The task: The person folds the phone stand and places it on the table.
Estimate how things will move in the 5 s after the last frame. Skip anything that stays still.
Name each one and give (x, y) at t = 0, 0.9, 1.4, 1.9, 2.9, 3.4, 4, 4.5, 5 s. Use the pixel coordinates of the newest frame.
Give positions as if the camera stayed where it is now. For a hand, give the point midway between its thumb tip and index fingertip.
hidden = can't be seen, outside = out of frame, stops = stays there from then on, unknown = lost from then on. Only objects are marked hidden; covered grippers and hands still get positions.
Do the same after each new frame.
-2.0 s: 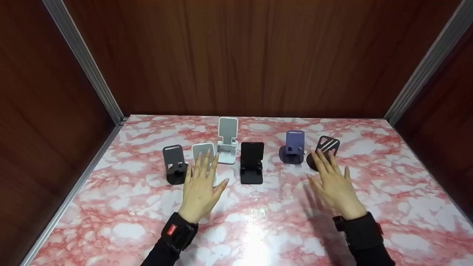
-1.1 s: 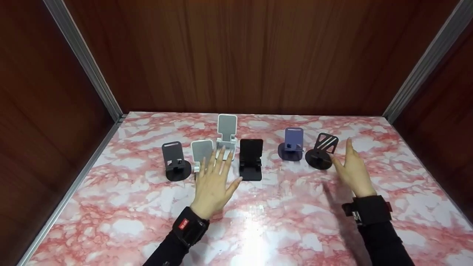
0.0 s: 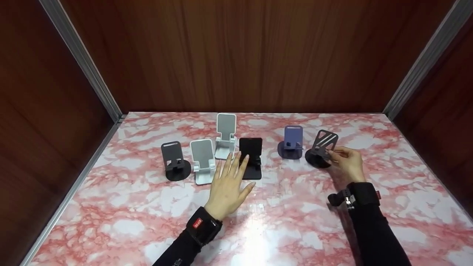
black phone stand with diagonal slots: (321, 149) (319, 147) (297, 149) (281, 154) (271, 161) (267, 161) stops
left hand: (255, 167) (257, 165) (264, 152) (264, 154) (263, 161) (261, 157) stops
right hand: (333, 149) (331, 147) (310, 148) (294, 154) (286, 161) (284, 164) (283, 168) stops

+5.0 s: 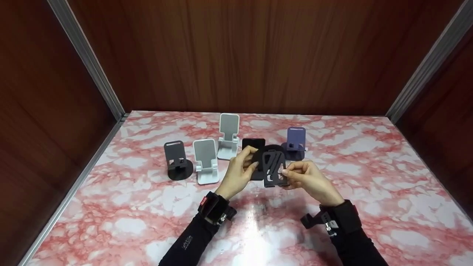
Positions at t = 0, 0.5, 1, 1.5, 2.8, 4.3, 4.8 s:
left hand: (263, 157) (263, 155) (265, 153) (269, 158) (269, 159) (271, 161) (267, 148)
right hand: (286, 172) (288, 160) (286, 158) (285, 160) (284, 164) stops

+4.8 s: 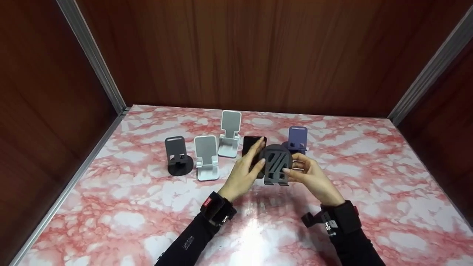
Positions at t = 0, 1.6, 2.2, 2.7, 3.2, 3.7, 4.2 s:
black phone stand with diagonal slots: (276, 164) (331, 164) (340, 163) stops
left hand: (268, 147) (237, 167) (235, 166) (235, 166) (235, 166) (237, 167) (249, 173)
right hand: (288, 164) (341, 162) (353, 159) (351, 159) (351, 157) (351, 156) (335, 149)

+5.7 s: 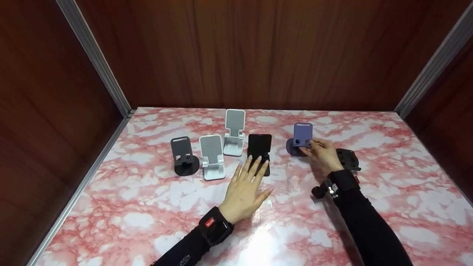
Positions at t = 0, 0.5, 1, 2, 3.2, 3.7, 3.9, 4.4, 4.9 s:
purple phone stand: (301, 140) (305, 143) (305, 143) (277, 158) (269, 165) stops
left hand: (273, 173) (272, 172) (271, 170) (261, 161) (260, 167) (259, 166) (259, 165) (258, 163) (257, 160)
right hand: (312, 139) (317, 139) (317, 141) (292, 158) (285, 167) (284, 169) stops

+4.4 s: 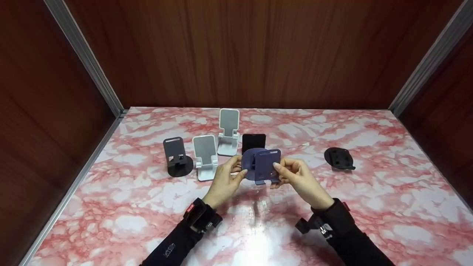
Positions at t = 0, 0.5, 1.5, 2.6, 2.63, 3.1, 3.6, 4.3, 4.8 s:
right hand: (279, 169) (278, 172) (272, 177) (274, 161) (274, 162) (274, 164) stops

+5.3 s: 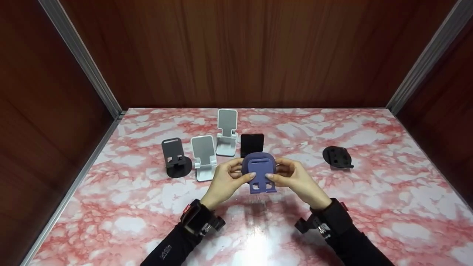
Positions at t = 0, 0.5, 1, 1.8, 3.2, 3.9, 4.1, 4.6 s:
purple phone stand: (259, 172) (259, 173) (259, 174) (260, 174) (286, 155) (304, 149) (306, 150) (307, 153)
left hand: (257, 166) (257, 167) (258, 168) (259, 168) (249, 156) stops
right hand: (271, 168) (270, 170) (271, 172) (272, 170) (296, 151) (312, 144) (315, 144) (317, 146)

